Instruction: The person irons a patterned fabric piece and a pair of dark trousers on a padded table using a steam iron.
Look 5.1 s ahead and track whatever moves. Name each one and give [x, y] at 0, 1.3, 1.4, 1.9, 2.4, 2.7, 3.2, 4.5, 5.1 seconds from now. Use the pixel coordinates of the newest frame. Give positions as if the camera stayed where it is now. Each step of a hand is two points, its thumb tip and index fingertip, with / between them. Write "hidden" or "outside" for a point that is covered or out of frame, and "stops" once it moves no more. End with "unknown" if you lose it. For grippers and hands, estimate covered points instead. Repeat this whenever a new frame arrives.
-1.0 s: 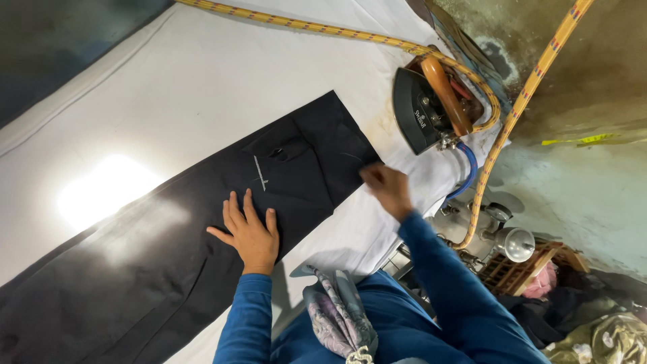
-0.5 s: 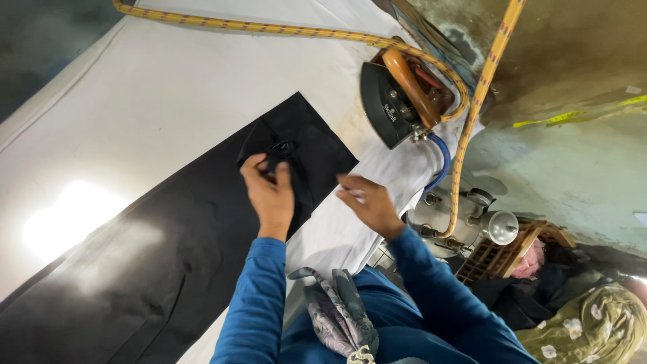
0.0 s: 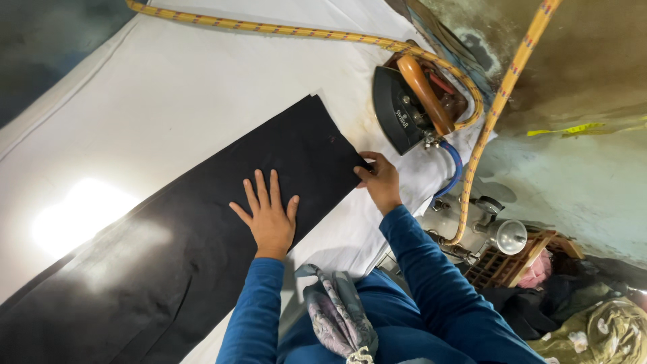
dark trousers: [177, 238] [173, 275] [170, 272] [175, 266] [144, 287] [142, 290] [147, 289] [116, 310] [80, 358]
left hand: [297, 200]/[276, 177] [121, 344]/[72, 356] [112, 351]/[64, 360] outside outside outside outside outside outside
right hand: [360, 174]/[366, 158] [292, 151]/[294, 121] [288, 149]/[290, 118] [194, 184]/[181, 179] [153, 214]/[154, 210] [145, 220]/[147, 213] [154, 213]/[146, 201] [162, 309]/[145, 305] outside

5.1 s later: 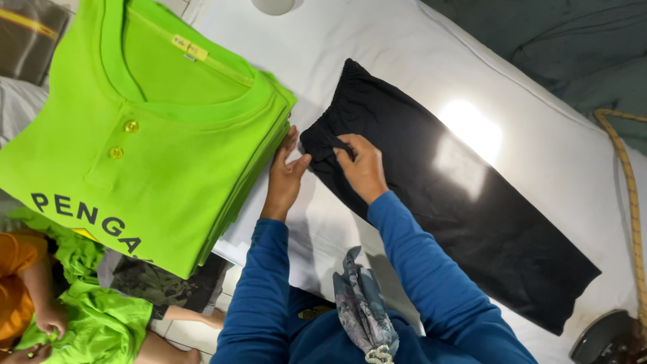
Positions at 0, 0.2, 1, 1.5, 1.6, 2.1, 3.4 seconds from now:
dark trousers: [445, 194] [440, 191] [442, 188] [441, 186] [443, 188] [449, 202] [475, 209]
left hand: [310, 161]/[293, 135] [317, 158]/[299, 132] [306, 154]/[300, 148] [309, 154]/[290, 137] [311, 152]/[289, 140] [412, 114]/[409, 93] [475, 240]/[477, 207]
right hand: [339, 156]/[337, 147] [342, 155]/[343, 142] [331, 169]/[331, 148] [317, 211]/[312, 176] [337, 213]/[330, 184] [494, 251]/[498, 242] [558, 309]/[592, 313]

